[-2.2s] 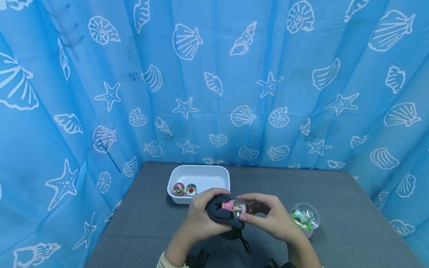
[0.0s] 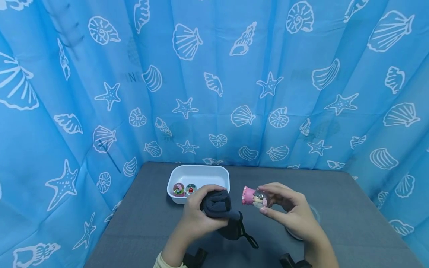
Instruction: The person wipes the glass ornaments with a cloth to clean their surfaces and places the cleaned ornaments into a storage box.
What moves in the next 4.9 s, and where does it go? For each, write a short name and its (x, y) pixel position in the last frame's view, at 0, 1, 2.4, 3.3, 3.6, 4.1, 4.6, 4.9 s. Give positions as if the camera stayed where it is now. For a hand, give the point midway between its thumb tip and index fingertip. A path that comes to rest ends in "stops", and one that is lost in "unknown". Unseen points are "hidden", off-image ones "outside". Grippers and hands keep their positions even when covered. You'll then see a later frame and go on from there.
dark gray cloth: (220, 209) (206, 212) (184, 228) stops
small pink-based snow globe: (255, 197) (244, 196) (213, 188) (206, 189) (205, 188) (203, 189) stops
left hand: (230, 203) (215, 204) (192, 220) stops
right hand: (264, 200) (251, 194) (218, 185) (207, 187) stops

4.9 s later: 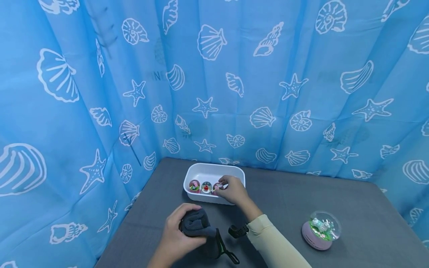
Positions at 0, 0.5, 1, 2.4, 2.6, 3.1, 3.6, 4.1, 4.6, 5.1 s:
dark gray cloth: (199, 226) (202, 228) (207, 227) (214, 231) (214, 231) (214, 231) stops
left hand: (209, 221) (212, 222) (216, 223) (224, 226) (223, 225) (224, 226) (225, 228) stops
right hand: (221, 187) (227, 187) (238, 198) (315, 222) (326, 223) (338, 227) (332, 234) (330, 236) (327, 235) (323, 236)

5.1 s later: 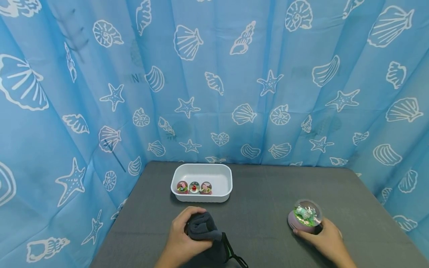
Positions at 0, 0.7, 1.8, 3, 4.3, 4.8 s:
dark gray cloth: (204, 230) (207, 230) (212, 225) (211, 223) stops
large pink-based snow globe: (305, 217) (298, 208) (247, 219) (241, 218) (238, 212) (239, 217)
left hand: (213, 225) (215, 225) (222, 222) (219, 223) (223, 210) (226, 214)
right hand: (306, 222) (301, 215) (259, 221) (253, 219) (249, 214) (252, 216)

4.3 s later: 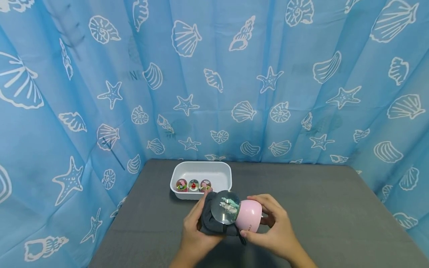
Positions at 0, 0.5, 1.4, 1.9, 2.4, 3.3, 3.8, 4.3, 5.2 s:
dark gray cloth: (212, 219) (212, 221) (209, 219) (209, 218) (209, 217) (209, 217) (211, 219) (210, 219) (209, 210)

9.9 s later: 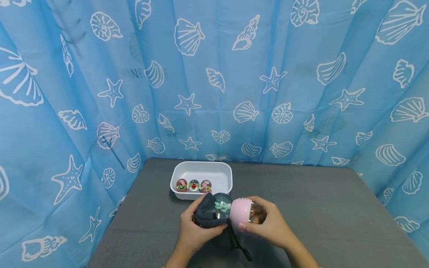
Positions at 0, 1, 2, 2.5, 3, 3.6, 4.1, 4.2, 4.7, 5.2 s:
large pink-based snow globe: (231, 211) (229, 209) (230, 210) (230, 210) (228, 208) (229, 209) (231, 209) (231, 209) (232, 206) (242, 209)
right hand: (245, 212) (243, 211) (244, 210) (244, 209) (242, 210) (243, 211) (244, 209) (244, 209) (247, 207) (251, 205)

